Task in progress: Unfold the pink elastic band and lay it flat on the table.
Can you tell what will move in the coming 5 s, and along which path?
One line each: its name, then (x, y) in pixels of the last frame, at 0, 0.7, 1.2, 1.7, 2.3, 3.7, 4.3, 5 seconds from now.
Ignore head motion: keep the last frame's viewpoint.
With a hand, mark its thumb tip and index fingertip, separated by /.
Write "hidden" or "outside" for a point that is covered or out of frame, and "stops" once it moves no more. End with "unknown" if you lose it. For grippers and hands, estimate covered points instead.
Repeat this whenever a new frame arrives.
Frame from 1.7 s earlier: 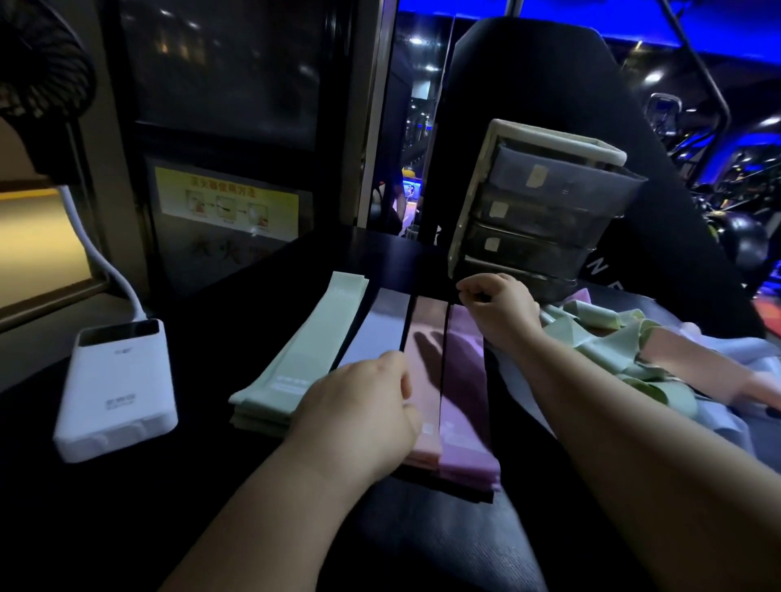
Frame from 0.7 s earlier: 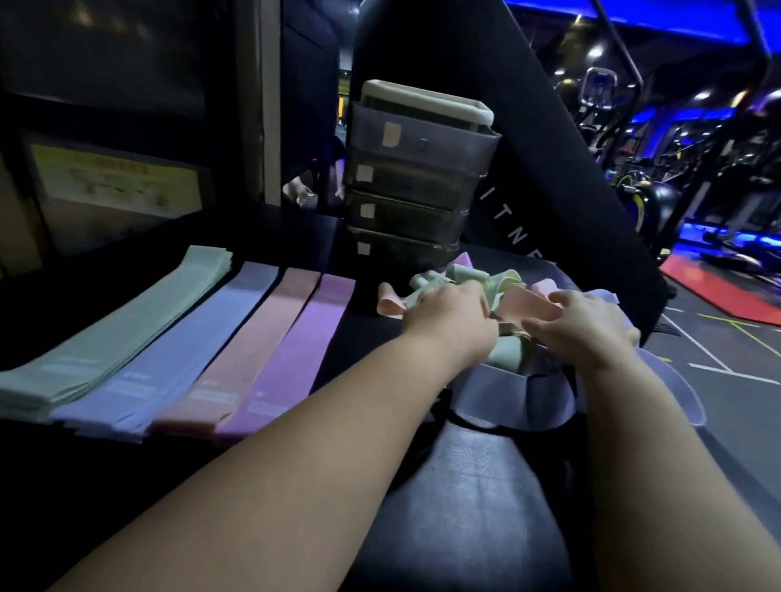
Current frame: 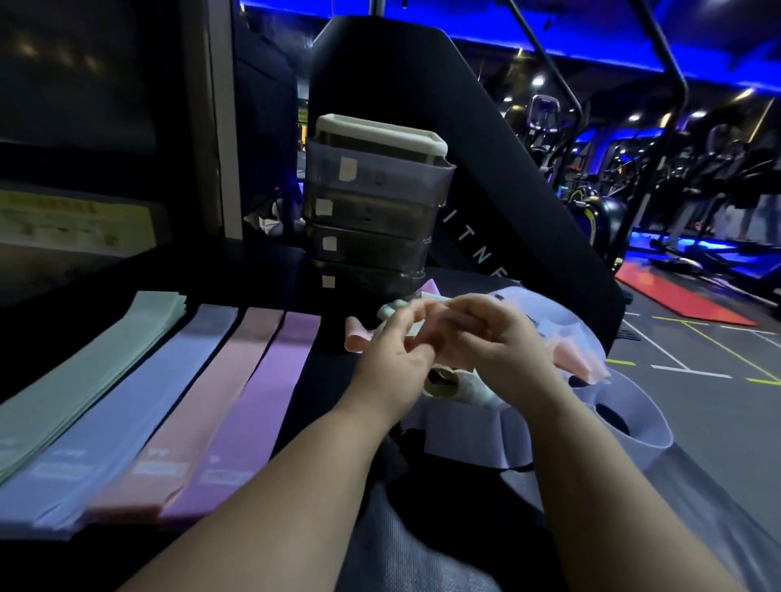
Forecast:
pink elastic band: (447, 336) (376, 264) (376, 306) (389, 316) (442, 284) (472, 310) (500, 315) (515, 330)
left hand: (428, 345)/(451, 300) (377, 278)/(383, 281) (366, 279)/(374, 282) (405, 274)/(411, 290) (450, 308)/(436, 306) (363, 285)/(369, 286) (361, 304)/(355, 300) (365, 312)/(375, 303)
right hand: (452, 339)/(439, 324) (429, 345)/(433, 324) (402, 368)/(416, 345) (403, 330)/(408, 340) (465, 316)/(440, 280) (575, 291)/(566, 282) (615, 280)/(615, 296) (618, 299)/(609, 276)

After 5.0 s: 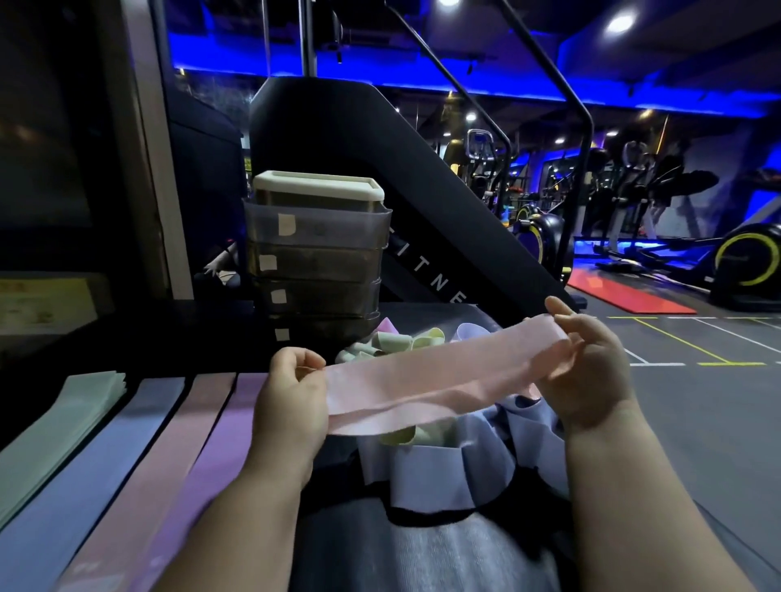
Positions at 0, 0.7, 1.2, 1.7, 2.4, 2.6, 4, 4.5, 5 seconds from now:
pink elastic band: (442, 378) (425, 381) (419, 383) (432, 399) (434, 378) (437, 366) (50, 452) (78, 487) (86, 498)
left hand: (313, 368)/(321, 358) (306, 365)/(322, 349) (298, 374)/(326, 345) (334, 420)/(335, 397) (331, 381)/(331, 377) (340, 369)/(346, 371) outside (23, 548)/outside (52, 561)/(8, 568)
right hand: (551, 321)/(540, 300) (522, 356)/(504, 330) (506, 357)/(519, 337) (506, 383)/(516, 388) (531, 332)/(521, 339) (535, 318)/(528, 332) (266, 323)/(257, 332) (226, 329)/(224, 336) (222, 369)/(208, 353)

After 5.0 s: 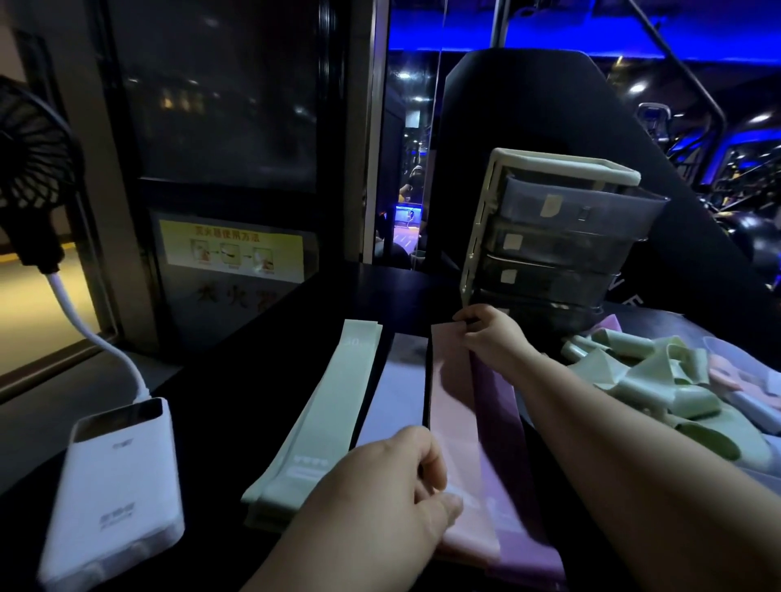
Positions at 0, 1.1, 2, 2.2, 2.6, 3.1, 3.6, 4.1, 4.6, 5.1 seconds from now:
pink elastic band: (456, 433) (452, 442) (507, 443) stops
pink elastic band: (738, 382) (738, 382) (738, 382) (738, 382) (738, 382) (723, 379) (730, 376) (739, 398) (668, 389) (682, 408)
left hand: (464, 481)/(437, 476) (445, 486)/(431, 477) (514, 443)/(496, 448) (601, 441)/(578, 439) (733, 413)/(705, 402) (747, 435)/(715, 431) outside/(744, 374) (770, 384)/(772, 390) (717, 361)/(739, 363) (736, 375)/(737, 372)
right hand: (465, 337)/(452, 320) (461, 343)/(456, 335) (525, 348)/(538, 357) (603, 360)/(611, 366) outside outside outside outside (764, 400)/(756, 381) (774, 381)/(759, 400)

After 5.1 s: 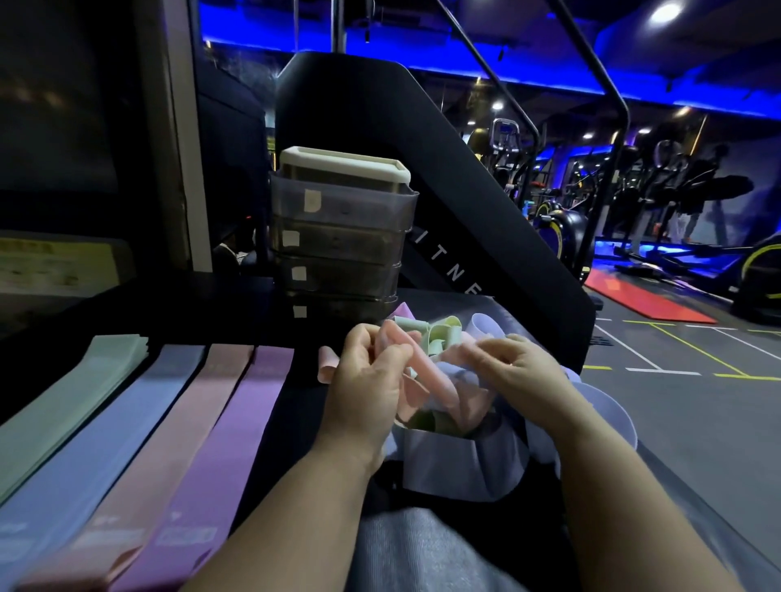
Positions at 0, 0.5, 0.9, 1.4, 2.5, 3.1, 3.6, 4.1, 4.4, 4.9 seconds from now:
pink elastic band: (430, 381) (437, 381) (390, 377) (398, 390) (420, 354) (407, 373) (418, 388) (453, 356) (480, 363) (492, 379)
lavender-purple elastic band: (470, 370) (463, 333) (524, 344) (516, 386) stops
left hand: (408, 346)/(411, 344) (400, 329)/(392, 331) (329, 302)/(295, 300) (409, 386)/(383, 359) (398, 312)/(393, 295) (393, 331)/(378, 303) (377, 340)/(358, 336) (371, 353)/(359, 359) (398, 367)/(379, 385) (397, 407)/(386, 390)
right hand: (456, 347)/(451, 365) (479, 332)/(480, 345) (582, 304)/(581, 317) (446, 365)/(452, 358) (470, 332)/(464, 346) (435, 381)/(417, 346) (462, 370)/(424, 334) (556, 324)/(544, 286) (572, 333)/(568, 295) (579, 339)/(577, 300)

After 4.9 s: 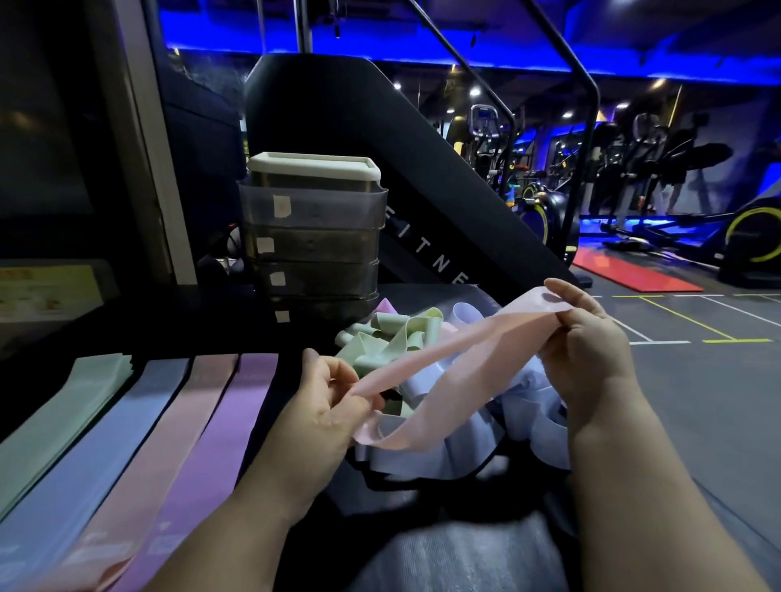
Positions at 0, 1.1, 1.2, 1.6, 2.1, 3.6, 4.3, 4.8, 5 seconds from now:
pink elastic band: (464, 366) (451, 349) (446, 344) (456, 348) (452, 355) (184, 430) (159, 452) (163, 453) (166, 457)
left hand: (370, 401)/(361, 386) (336, 383)/(341, 370) (324, 383)/(335, 365) (346, 382)/(350, 357) (338, 388)/(351, 372) (39, 537)/(19, 528) (42, 529)/(14, 536) (32, 529)/(26, 527) (28, 531)/(32, 525)
right hand: (548, 320)/(542, 282) (558, 306)/(552, 276) (558, 306)/(556, 276) (564, 312)/(568, 273) (566, 302)/(578, 294) (300, 323)/(288, 310) (228, 344)/(213, 341) (229, 363)/(221, 358) (226, 363)/(224, 356)

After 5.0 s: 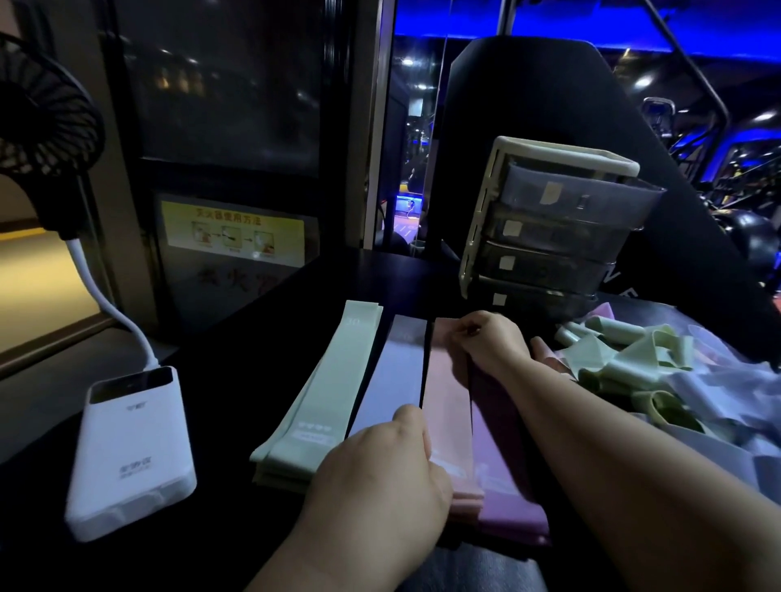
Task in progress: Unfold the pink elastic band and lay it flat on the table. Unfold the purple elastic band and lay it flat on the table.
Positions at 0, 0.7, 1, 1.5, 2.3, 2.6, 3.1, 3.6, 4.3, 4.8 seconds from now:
lavender-purple elastic band: (729, 393) (729, 393) (729, 393) (729, 393) (729, 393) (687, 374) (698, 356) (648, 357) (653, 366) (760, 370)
left hand: (427, 442)/(424, 437) (432, 436)/(428, 435) (435, 410)/(428, 414) (606, 401)/(576, 387) (710, 399)/(679, 370) (690, 376)/(684, 359) (773, 380)/(725, 357) (701, 368)/(685, 369) (761, 359)/(690, 350) (753, 394)/(709, 395)
right hand: (459, 334)/(453, 327) (460, 335)/(454, 328) (470, 331)/(467, 330) (617, 340)/(620, 333) (770, 385)/(772, 372) (768, 383)/outside (748, 349)/(760, 362) (763, 353)/(772, 345) (752, 386)/(752, 381) outside

